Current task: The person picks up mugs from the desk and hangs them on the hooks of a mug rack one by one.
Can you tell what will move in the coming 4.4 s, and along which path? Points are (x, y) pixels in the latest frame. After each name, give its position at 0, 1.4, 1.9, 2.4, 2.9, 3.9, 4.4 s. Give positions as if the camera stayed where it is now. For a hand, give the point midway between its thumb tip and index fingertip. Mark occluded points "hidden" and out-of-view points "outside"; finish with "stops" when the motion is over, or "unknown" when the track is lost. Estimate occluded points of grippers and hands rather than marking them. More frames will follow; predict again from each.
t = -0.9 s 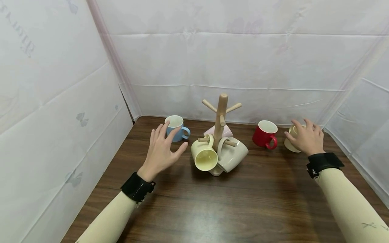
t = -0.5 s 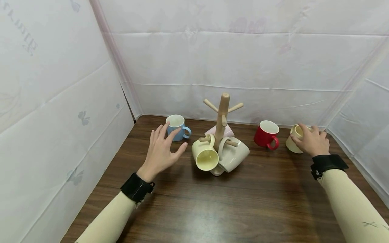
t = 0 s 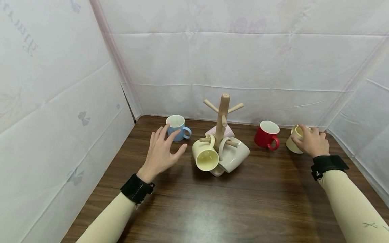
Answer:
tall pale yellow mug: (296, 140) (296, 141) (297, 141) (297, 135) (294, 123) (268, 125) (257, 133)
left hand: (177, 139) (178, 141) (179, 141) (180, 141) (184, 140) (196, 140) (206, 143)
right hand: (292, 131) (289, 130) (290, 132) (295, 127) (292, 119) (273, 127) (263, 137)

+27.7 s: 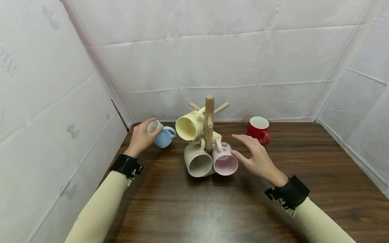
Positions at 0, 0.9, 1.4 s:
light blue mug: (160, 134) (156, 141) (166, 147)
left hand: (154, 122) (139, 129) (149, 133)
right hand: (228, 146) (221, 145) (214, 150)

